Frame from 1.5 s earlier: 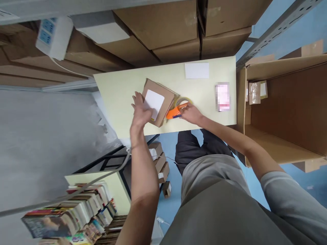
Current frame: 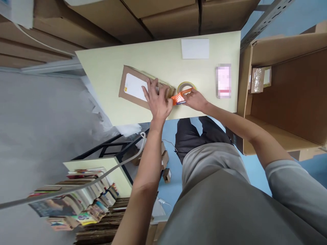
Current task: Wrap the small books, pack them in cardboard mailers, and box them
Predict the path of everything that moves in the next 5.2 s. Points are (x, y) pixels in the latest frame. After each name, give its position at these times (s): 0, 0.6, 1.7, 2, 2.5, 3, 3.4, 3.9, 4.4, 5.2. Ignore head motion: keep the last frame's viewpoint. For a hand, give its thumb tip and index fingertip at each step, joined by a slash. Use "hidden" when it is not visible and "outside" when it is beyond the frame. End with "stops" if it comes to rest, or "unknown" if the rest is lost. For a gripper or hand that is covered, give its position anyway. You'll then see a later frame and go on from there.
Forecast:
small cardboard mailer with white label: (145, 89) (149, 90) (148, 92) (147, 92) (148, 94) (154, 100) (157, 99) (153, 98) (147, 95) (147, 95)
orange and blue tape dispenser: (183, 95) (194, 72) (195, 79) (195, 79) (195, 79) (195, 79) (195, 79) (194, 79) (194, 71) hidden
left hand: (174, 99)/(169, 85) (178, 101)/(172, 88) (172, 106)/(173, 95) (170, 107)/(171, 95) (138, 66)/(141, 70) (135, 102)/(137, 98) (149, 100)/(148, 102) (148, 87)/(131, 72) unknown
right hand: (183, 103)/(184, 95) (193, 82)/(195, 72) (186, 93)/(189, 84) (177, 98)/(172, 95) (184, 96)/(177, 105) (169, 99)/(176, 98) (166, 100)/(171, 104) (193, 90)/(198, 80) (196, 82)/(196, 75) unknown

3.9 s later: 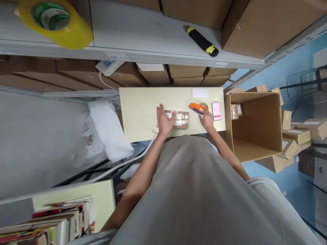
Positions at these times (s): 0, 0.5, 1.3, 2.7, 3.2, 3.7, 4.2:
small cardboard mailer with white label: (175, 119) (172, 117) (172, 117) (191, 118) (236, 121) (243, 121) (248, 113)
orange and blue tape dispenser: (199, 109) (199, 104) (145, 17) (154, 33) hidden hidden hidden
right hand: (199, 115)/(201, 109) (201, 110)/(200, 107) (157, 33)/(152, 28) (203, 128)/(205, 118) (258, 131)/(247, 128) (259, 127)/(249, 127) (247, 119)/(240, 121)

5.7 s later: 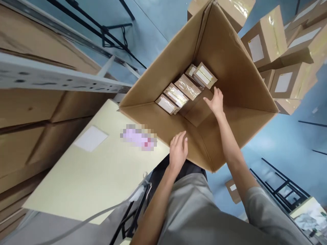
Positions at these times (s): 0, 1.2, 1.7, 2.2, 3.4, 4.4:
small cardboard mailer with white label: (205, 76) (199, 74) (202, 72) (198, 72) stops
left hand: (185, 139)/(187, 132) (182, 137)/(184, 133) (183, 137)/(185, 131) (185, 136)/(187, 132) outside outside
right hand: (202, 96)/(213, 87) (204, 76)/(205, 75) (206, 80)/(204, 82) (201, 87)/(202, 88) outside outside

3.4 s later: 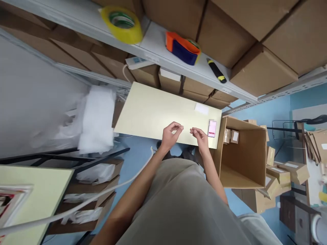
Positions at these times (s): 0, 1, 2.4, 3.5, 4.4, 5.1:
small yellow and green children's book: hidden hidden outside hidden (153, 113) (162, 108)
left hand: (182, 127)/(181, 129) (76, 162)/(83, 166) outside outside (150, 120)/(153, 120) (150, 112)/(154, 110)
right hand: (194, 130)/(192, 129) (90, 146)/(99, 145) outside outside (164, 120)/(170, 121) (171, 114)/(171, 111)

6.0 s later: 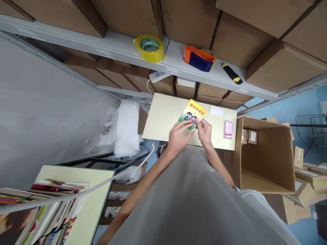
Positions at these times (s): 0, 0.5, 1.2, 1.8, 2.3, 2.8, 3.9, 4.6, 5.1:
small yellow and green children's book: (192, 115) (189, 117) (191, 120) (187, 117) (181, 125) (178, 132) (187, 123) (163, 111) (162, 109)
left hand: (194, 127)/(194, 123) (182, 121)/(181, 121) (182, 123)/(179, 118) (183, 128)/(184, 127) (173, 127)/(172, 121) (168, 133)/(166, 132) (191, 134)/(195, 131) (156, 119)/(158, 114) (122, 129)/(123, 128)
right hand: (195, 118)/(192, 123) (194, 118)/(193, 115) (193, 123)/(192, 122) (185, 127)/(186, 122) (185, 128)/(183, 127) (186, 134)/(183, 129) (181, 124)/(177, 123) (165, 112)/(168, 112) (140, 116)/(145, 118)

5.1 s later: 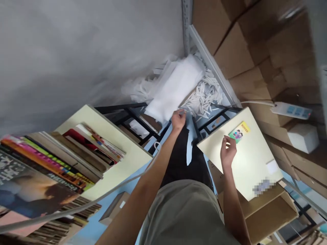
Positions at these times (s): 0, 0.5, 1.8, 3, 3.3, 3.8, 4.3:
white foam wrapping sheet: hidden (160, 83) (244, 159) (241, 153) (246, 160) (245, 160) (239, 161)
left hand: (185, 112)/(184, 110) (155, 87)/(153, 91) (240, 157)/(239, 156) (232, 156)/(232, 152) (234, 157)/(233, 158) (235, 158)/(234, 159) (233, 172)/(229, 174)
right hand: (226, 139)/(224, 138) (175, 129)/(172, 130) (245, 168)/(241, 163) (238, 160)/(237, 159) (247, 170)/(244, 169) (248, 172)/(246, 172) (251, 160)/(248, 160)

